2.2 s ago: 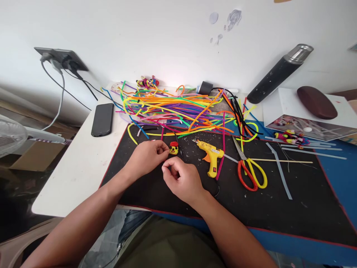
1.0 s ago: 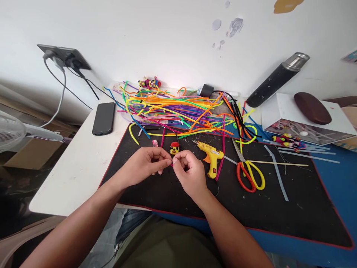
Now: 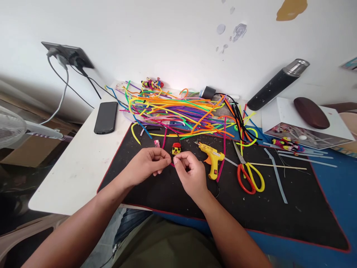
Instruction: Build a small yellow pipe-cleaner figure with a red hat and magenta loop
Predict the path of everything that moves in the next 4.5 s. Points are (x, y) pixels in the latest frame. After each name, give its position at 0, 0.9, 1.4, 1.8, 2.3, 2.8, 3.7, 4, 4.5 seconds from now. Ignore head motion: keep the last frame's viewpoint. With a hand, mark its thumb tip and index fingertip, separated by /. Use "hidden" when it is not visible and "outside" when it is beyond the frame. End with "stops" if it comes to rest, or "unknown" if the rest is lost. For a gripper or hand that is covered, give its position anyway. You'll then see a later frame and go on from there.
yellow hot glue gun: (213, 156) (213, 156) (213, 156) (215, 156) (220, 158) (216, 159) (193, 152) (201, 147) (206, 132)
tiny black pipe-cleaner piece: (171, 159) hidden hidden hidden hidden (210, 203) (191, 182) (181, 154) (169, 121)
left hand: (174, 161)/(170, 164) (184, 171)/(180, 173) (213, 182)/(209, 182) (220, 186)/(214, 187) (221, 198)/(212, 198) (209, 205)/(209, 209) (196, 183)/(192, 189) (181, 163)/(179, 169) (171, 121)/(167, 128)
right hand: (175, 158)/(175, 162) (206, 173)/(205, 176) (217, 170)/(214, 170) (214, 169)/(214, 171) (217, 174)/(216, 176) (204, 172)/(206, 175) (191, 162)/(184, 162) (192, 154)/(187, 155) (197, 134)/(191, 139)

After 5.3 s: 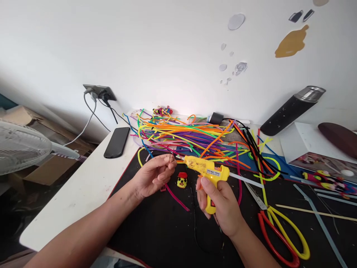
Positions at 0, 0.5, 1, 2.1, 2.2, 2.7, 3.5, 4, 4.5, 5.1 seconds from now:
yellow hot glue gun: (209, 174) (209, 175) (208, 176) (208, 176) (208, 176) (208, 176) (208, 176) (213, 174) (219, 169) (214, 171)
tiny black pipe-cleaner piece: (172, 158) (173, 161) (173, 162) (172, 163) (172, 163) (172, 163) (172, 163) (174, 164) (131, 133) (177, 183)
left hand: (173, 159)/(169, 166) (175, 163)/(173, 168) (175, 163)/(173, 169) (175, 163)/(172, 171) (175, 163)/(172, 170) (176, 164)/(172, 171) (176, 165)/(172, 171) (178, 166)/(173, 173) (136, 138)/(134, 143) (179, 184)/(174, 186)
right hand: (201, 174)/(195, 191) (199, 177)/(196, 200) (197, 177)/(196, 202) (196, 179)/(197, 203) (196, 178)/(197, 203) (196, 179)/(198, 204) (196, 178)/(200, 207) (201, 176)/(198, 195) (208, 172)/(202, 185) (204, 172)/(199, 186)

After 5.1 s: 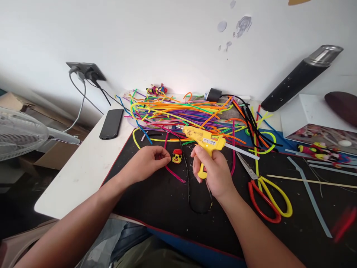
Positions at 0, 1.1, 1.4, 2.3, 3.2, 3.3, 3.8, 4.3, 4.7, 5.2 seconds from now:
yellow hot glue gun: (206, 144) (203, 145) (203, 146) (200, 147) (198, 147) (198, 147) (197, 147) (195, 148) (195, 148) (201, 145)
left hand: (173, 159)/(169, 162) (174, 158)/(170, 162) (174, 158)/(170, 163) (175, 159)/(170, 162) (174, 159)/(170, 163) (174, 159)/(170, 163) (175, 158)/(171, 162) (175, 154)/(170, 161) (175, 154)/(170, 161) (172, 149)/(166, 154)
right hand: (194, 143)/(191, 159) (190, 145)/(189, 163) (189, 146)/(190, 167) (187, 148)/(190, 170) (185, 149)/(190, 170) (185, 150)/(190, 170) (183, 150)/(188, 167) (182, 151)/(186, 162) (182, 151)/(185, 163) (189, 146)/(188, 158)

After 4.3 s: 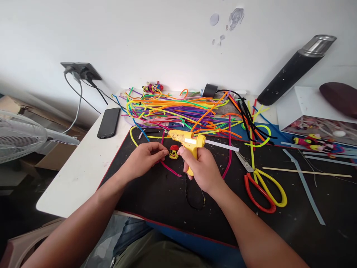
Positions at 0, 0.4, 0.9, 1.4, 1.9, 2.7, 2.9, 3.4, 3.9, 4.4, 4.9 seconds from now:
yellow hot glue gun: (190, 143) (190, 143) (196, 140) (198, 137) (196, 139) stops
left hand: (171, 151)/(167, 157) (171, 151)/(167, 157) (167, 145)/(162, 151) (157, 134)/(149, 145) (173, 158)/(172, 138) (174, 159)/(175, 146) (174, 159)/(175, 146) (174, 160)/(175, 145) (174, 159)/(175, 145) (173, 159)/(175, 145) (163, 150)/(161, 149)
right hand: (177, 146)/(181, 158) (176, 147)/(181, 158) (183, 141)/(183, 154) (185, 139)/(184, 150) (182, 139)/(184, 151) (181, 140)/(186, 156) (181, 140)/(185, 152) (181, 140)/(187, 157) (180, 140)/(187, 155) stops

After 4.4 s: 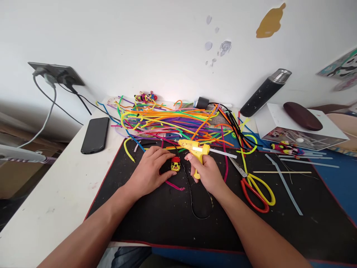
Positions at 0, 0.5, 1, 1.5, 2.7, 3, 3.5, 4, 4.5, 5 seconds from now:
yellow hot glue gun: (197, 150) (197, 151) (196, 151) (195, 152) (196, 154) (194, 155) (193, 157) (196, 155) stops
left hand: (176, 171)/(177, 156) (168, 164)/(164, 163) (169, 186)/(171, 191) (170, 188)/(169, 194) (177, 170)/(173, 172) (180, 171)/(176, 173) stops
right hand: (186, 153)/(189, 164) (187, 153)/(190, 164) (186, 154)/(188, 163) (185, 155)/(190, 168) (184, 159)/(183, 165) (181, 163)/(180, 165) (180, 166)/(179, 167) (183, 163)/(183, 167) stops

